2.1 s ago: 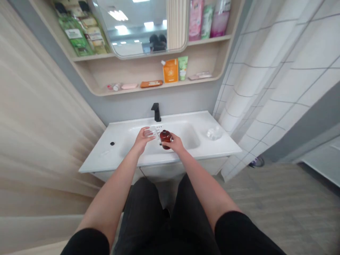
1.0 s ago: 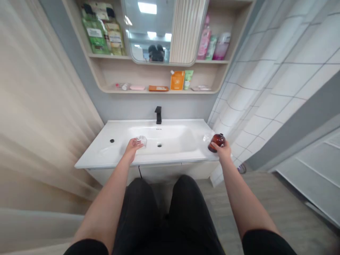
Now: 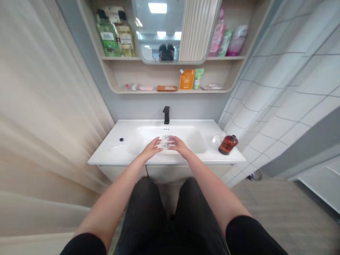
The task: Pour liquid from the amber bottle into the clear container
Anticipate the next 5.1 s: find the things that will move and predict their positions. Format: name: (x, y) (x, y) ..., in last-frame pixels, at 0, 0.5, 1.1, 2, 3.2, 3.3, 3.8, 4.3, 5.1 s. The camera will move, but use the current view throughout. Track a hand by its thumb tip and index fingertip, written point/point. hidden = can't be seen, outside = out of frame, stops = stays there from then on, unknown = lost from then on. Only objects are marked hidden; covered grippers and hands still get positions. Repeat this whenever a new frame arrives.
clear plastic bottle: (164, 143) (172, 144) (170, 147) stops
white pump cap: (114, 148) (114, 148) (159, 139) (167, 144) stops
left hand: (163, 149)/(161, 138) (115, 151)/(114, 148) (162, 139)/(160, 138) (168, 144)/(168, 140) (166, 147)/(168, 141) (166, 146)/(168, 141) (166, 146)/(168, 141) (166, 145)/(169, 141) (168, 145)/(166, 144)

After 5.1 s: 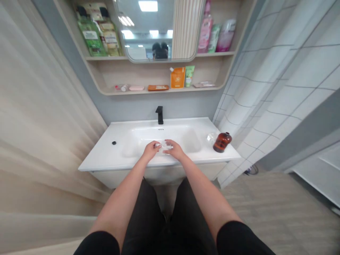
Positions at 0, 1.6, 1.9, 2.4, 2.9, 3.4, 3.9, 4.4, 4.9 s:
clear plastic bottle: (164, 148) (101, 151) (105, 150) stops
white pump cap: (160, 145) (97, 148) (98, 147) stops
clear plastic bottle: (211, 137) (211, 137) (211, 137) (211, 137) (210, 138) (191, 132) (159, 146) stops
white pump cap: (216, 134) (216, 134) (216, 134) (216, 134) (215, 134) (195, 127) (161, 139) (162, 143) (160, 143)
left hand: (162, 146)/(160, 145) (107, 150)/(98, 146) (116, 147)/(106, 140) (154, 153)/(152, 152) (154, 153)/(152, 154) (154, 153)/(153, 150) (165, 151)/(160, 139) (164, 151)/(161, 141) (162, 146)/(162, 144)
right hand: (163, 152)/(164, 141) (166, 144)/(164, 142) (166, 145)/(164, 143) (184, 135)/(184, 134) (212, 134)/(218, 134) (196, 127)/(199, 125) (160, 142)/(163, 142) (160, 151)/(163, 141) (159, 153)/(161, 144)

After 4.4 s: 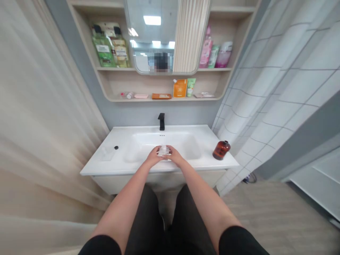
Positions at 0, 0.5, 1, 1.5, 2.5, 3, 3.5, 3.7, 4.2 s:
white pump cap: (164, 149) (162, 149) (162, 150) (162, 150) (162, 150) (162, 150) (162, 150) (160, 145) (159, 142)
left hand: (166, 157)/(163, 147) (164, 152)/(164, 150) (164, 154)/(162, 149) (164, 154)/(161, 149) (164, 154)/(162, 149) (164, 154)/(161, 149) (164, 152)/(162, 143) (163, 148)/(162, 142) (160, 145)/(160, 140)

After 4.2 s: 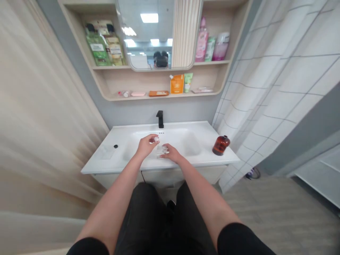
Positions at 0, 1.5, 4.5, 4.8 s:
amber bottle: (221, 145) (221, 145) (166, 147) (166, 147)
clear plastic bottle: (162, 152) (162, 151) (153, 147) (152, 145)
white pump cap: (156, 139) (98, 164) (100, 162) (100, 162)
left hand: (158, 142)/(157, 137) (104, 162)/(100, 160) (155, 151)/(151, 143) (155, 150)/(151, 140)

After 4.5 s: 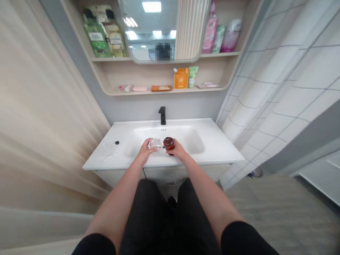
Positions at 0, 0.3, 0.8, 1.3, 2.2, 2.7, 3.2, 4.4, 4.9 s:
clear plastic bottle: (155, 145) (155, 142) (157, 141) (157, 140) (156, 139) (156, 140) (156, 140) (157, 139) (158, 138)
left hand: (158, 149)/(153, 140) (158, 147)/(153, 137) (161, 146)/(157, 135) (161, 146)/(158, 134) (160, 146)/(159, 133) (160, 146)/(159, 133) (160, 146)/(159, 132) (160, 145)/(161, 131) (161, 144)/(162, 131)

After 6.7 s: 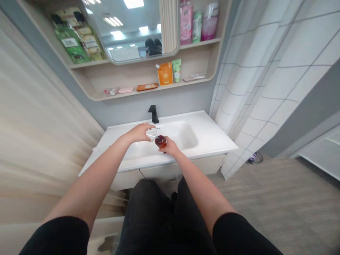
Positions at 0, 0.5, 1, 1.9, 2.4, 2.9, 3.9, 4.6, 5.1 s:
amber bottle: (160, 142) (161, 142) (161, 142) (162, 141) (162, 141) (162, 141) (164, 142) (191, 135) (211, 129)
clear plastic bottle: (152, 133) (153, 132) (155, 131) (161, 131) (161, 131) (161, 131) (140, 144) (143, 145) (142, 145)
left hand: (151, 141)/(156, 128) (151, 140)/(158, 128) (152, 137)/(160, 129) (158, 133)/(163, 131) unknown

